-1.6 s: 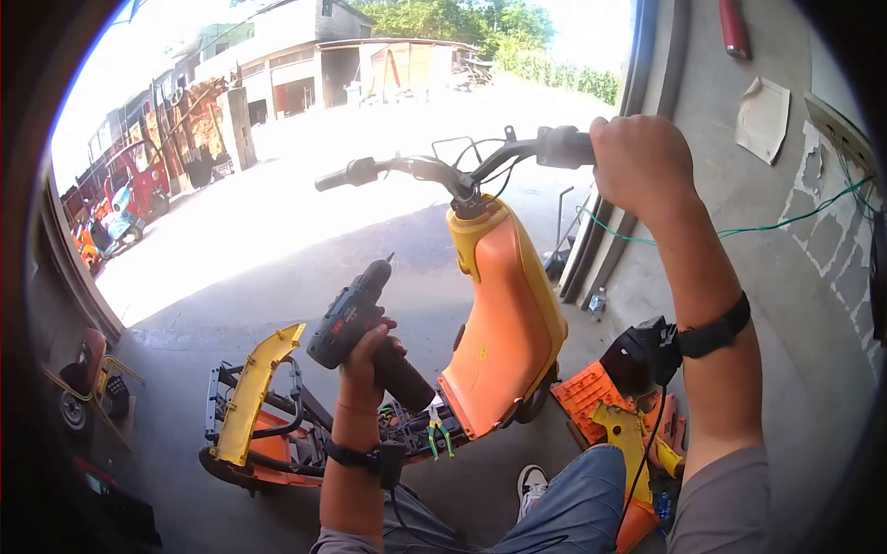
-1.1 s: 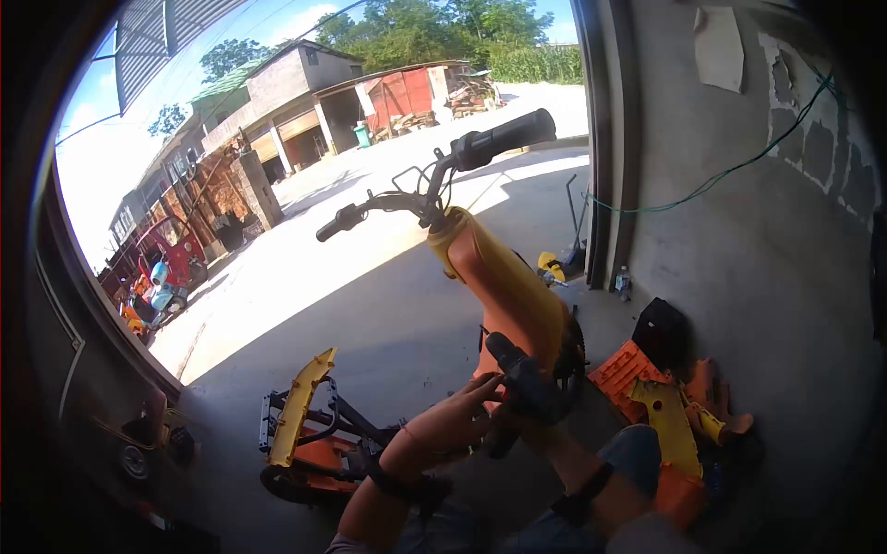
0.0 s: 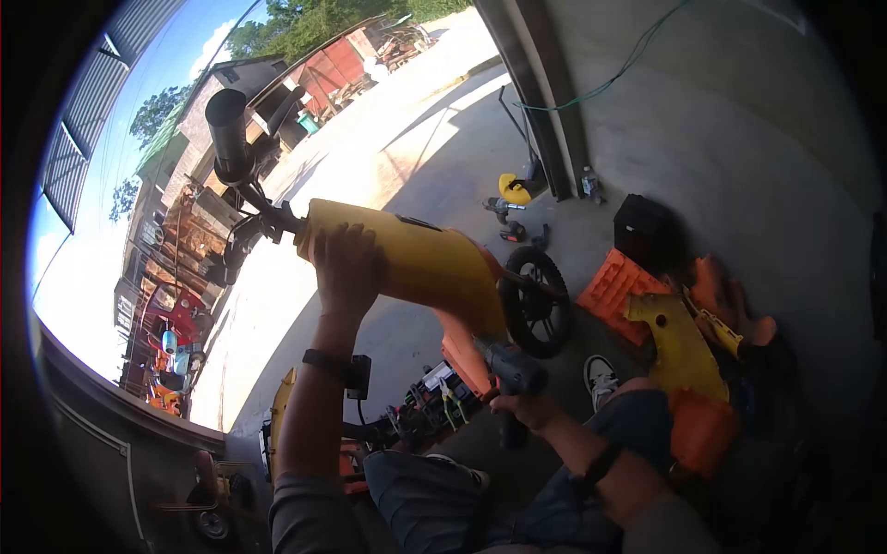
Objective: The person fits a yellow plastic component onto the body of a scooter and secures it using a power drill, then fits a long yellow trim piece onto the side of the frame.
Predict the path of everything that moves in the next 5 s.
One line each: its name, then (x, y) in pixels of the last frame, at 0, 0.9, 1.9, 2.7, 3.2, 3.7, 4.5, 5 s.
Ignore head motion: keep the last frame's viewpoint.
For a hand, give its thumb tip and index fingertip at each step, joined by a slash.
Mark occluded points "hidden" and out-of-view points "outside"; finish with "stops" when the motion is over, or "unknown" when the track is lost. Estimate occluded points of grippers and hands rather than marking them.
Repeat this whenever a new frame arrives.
cordless power drill: (514, 385) (548, 379) (545, 401) (529, 409) (507, 398) (512, 401) (515, 410) (519, 406)
green and yellow pliers: (452, 407) (452, 407) (452, 407) (452, 407) (452, 407) (452, 407) (444, 400) (514, 458)
left hand: (375, 249)/(372, 233) (137, 313)/(152, 310) (178, 306)/(169, 289) (440, 386)/(438, 383) (445, 355)/(447, 343) (444, 358)/(446, 345) (466, 422)/(443, 406) (515, 467)/(517, 451)
right hand: (493, 404)/(489, 382) (534, 371)/(535, 373) (528, 394)/(530, 395) (516, 406)/(518, 408) (497, 403)/(502, 406) (501, 404)/(506, 407) stops

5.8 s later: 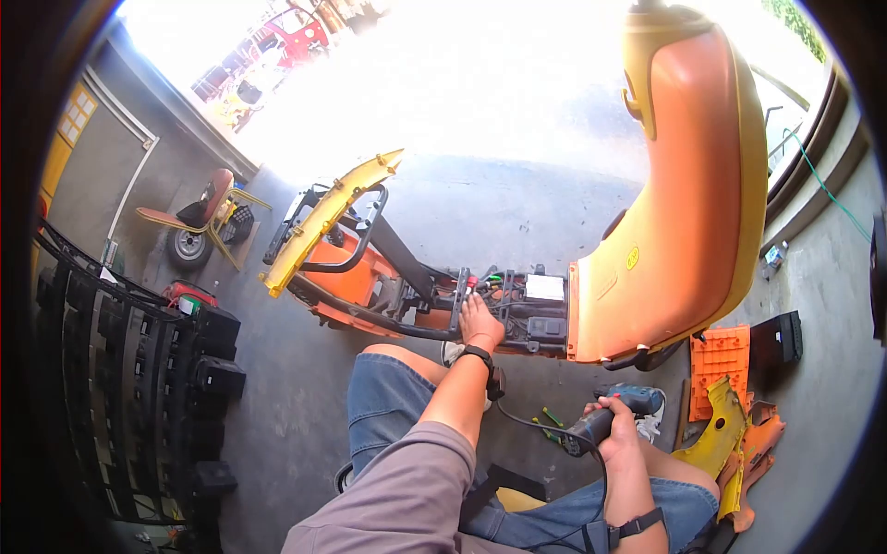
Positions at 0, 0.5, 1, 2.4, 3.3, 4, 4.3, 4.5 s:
cordless power drill: (608, 417) (611, 407) (648, 420) (579, 435) (553, 436) stops
long yellow trim piece: (324, 215) (324, 215) (335, 207) (560, 388) (515, 389) (506, 373) (522, 374) (523, 378)
left hand: (491, 318)/(472, 290) (458, 258)/(461, 252) (292, 276)/(286, 261) (513, 392)/(517, 381) (469, 400)/(469, 397) (467, 379)/(465, 376) (489, 393)/(480, 387) (495, 393)/(485, 386)
right hand: (604, 398)/(602, 401) (604, 396)/(608, 396) (654, 412)/(648, 409) (574, 428)/(574, 431) (594, 378)/(584, 379) (585, 367)/(584, 374) (595, 368)/(603, 379) (596, 366)/(610, 374)

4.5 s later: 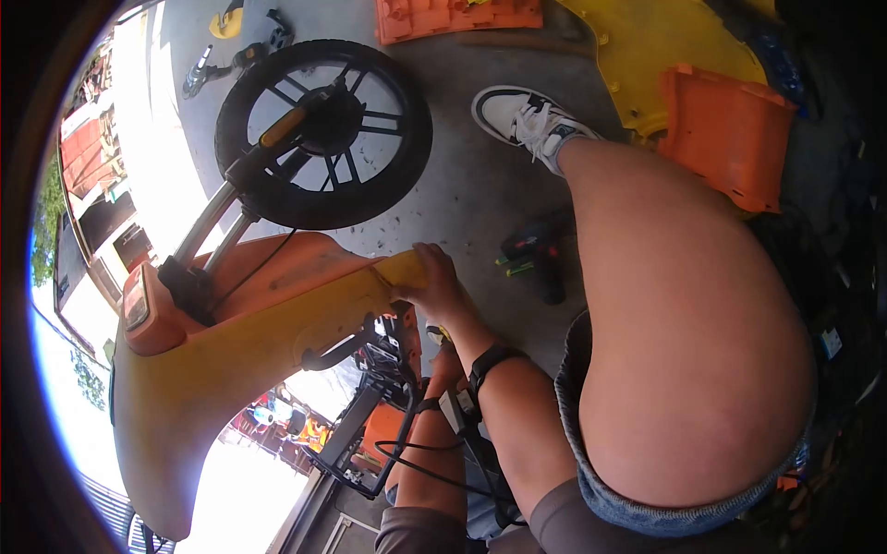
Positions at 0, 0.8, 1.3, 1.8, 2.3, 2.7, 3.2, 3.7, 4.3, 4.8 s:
long yellow trim piece: (438, 332) (436, 319) (429, 320) (429, 321) (454, 330) (453, 350) (441, 370) (439, 373) (446, 361) (440, 361)
left hand: (458, 356)/(454, 359) (452, 335)/(453, 341) (442, 340)/(439, 346) (433, 342)/(433, 344) (467, 349)/(464, 354) (469, 365)/(458, 365) (454, 384)/(444, 383) (452, 387)/(442, 383) (457, 378)/(451, 374) (452, 378)/(446, 378)
right hand: (395, 293)/(417, 247) (389, 275)/(400, 244) (392, 268)/(402, 243) (389, 260)/(400, 247) (404, 280)/(415, 268) (412, 282)/(408, 263) (377, 287)/(368, 289) (365, 291)/(368, 278) (372, 279)/(375, 265) (372, 276)/(377, 269)

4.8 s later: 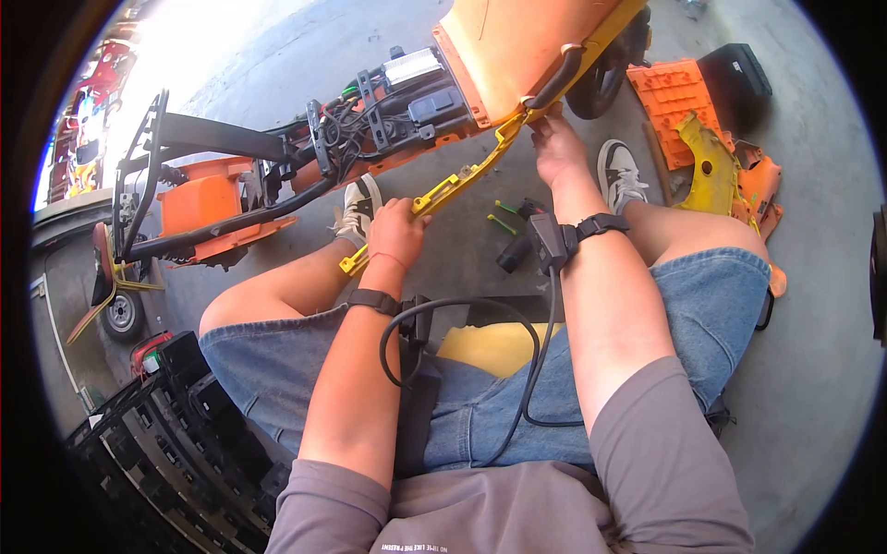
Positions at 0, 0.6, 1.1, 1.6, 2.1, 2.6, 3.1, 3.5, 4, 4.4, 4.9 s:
long yellow trim piece: (441, 194) (431, 180) (433, 178) (428, 163) (430, 161) (433, 161) (435, 163) (435, 162) (430, 164) (427, 156) (443, 175)
left hand: (426, 218)/(413, 213) (410, 202)/(399, 195) (416, 200)/(403, 195) (408, 185)/(398, 172) (413, 179)/(403, 169) (424, 175)/(418, 165) (430, 171)/(419, 173) (433, 170)/(423, 171) (430, 169)/(422, 170) (426, 160)/(419, 158) (439, 186)/(431, 190)
right hand: (557, 101)/(535, 101) (555, 101)/(538, 98) (558, 100)/(537, 98) (559, 102)/(541, 100) (565, 98)/(538, 100) (539, 106)/(541, 82) (522, 116)/(548, 88) (524, 119)/(544, 94) (521, 118)/(537, 97) (524, 119)/(540, 99) (528, 122)/(541, 102)

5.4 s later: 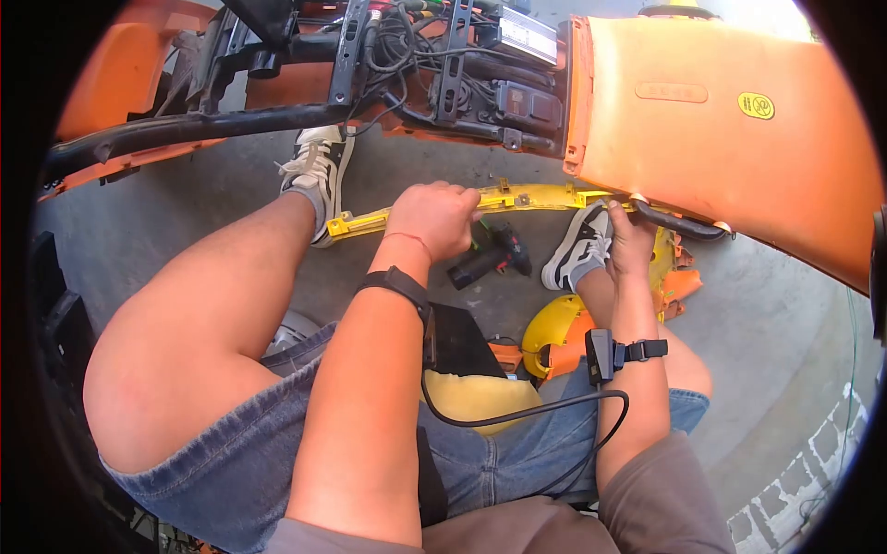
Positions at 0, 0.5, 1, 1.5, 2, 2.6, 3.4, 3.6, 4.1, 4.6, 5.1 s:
long yellow trim piece: (480, 201) (486, 207) (483, 213) (489, 197) (495, 178) (502, 214) (496, 177) (498, 192) (497, 189) (500, 191) (487, 185)
left hand: (472, 213)/(465, 209) (477, 216)/(465, 211) (473, 219)/(463, 213) (486, 202)/(472, 198) (487, 182)/(476, 177) (490, 240)/(483, 238) (478, 204)/(482, 195) (484, 215)/(486, 208) (486, 194)/(486, 190) (486, 199)/(480, 193) (471, 193)/(465, 187)

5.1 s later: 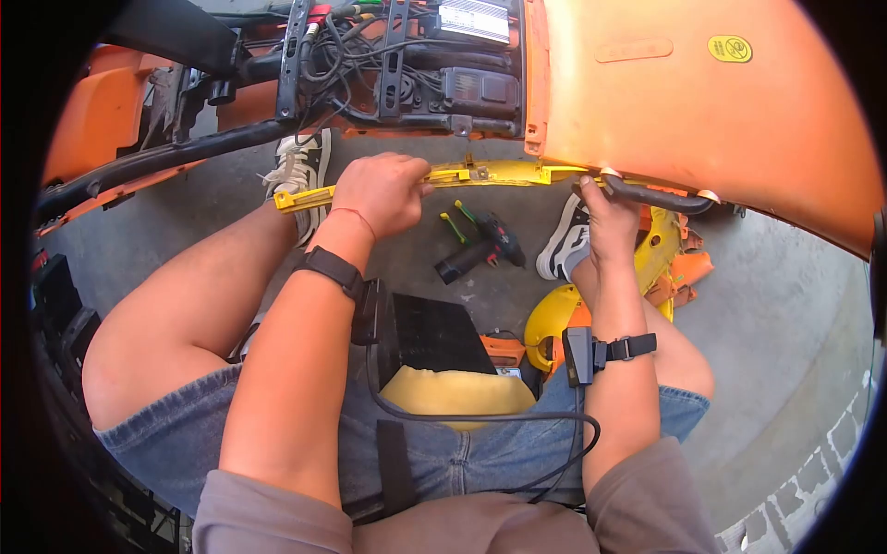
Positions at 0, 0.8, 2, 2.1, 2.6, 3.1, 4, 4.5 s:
long yellow trim piece: (441, 176) (451, 187) (459, 169) (470, 178) (478, 175) (491, 168) (475, 148) (461, 137)
left hand: (424, 185)/(418, 180) (423, 195)/(417, 191) (440, 181)/(433, 174) (454, 189)/(447, 183) (466, 178)/(457, 173) (478, 178)/(467, 172) (475, 159)/(460, 115) (476, 152)/(449, 98)
right hand: (585, 181)/(602, 164) (583, 178)/(598, 167) (580, 185)/(596, 166) (584, 182)/(601, 164) (589, 195)/(598, 170) (596, 200)/(600, 167) (577, 168)/(597, 157) (566, 173)/(583, 160)

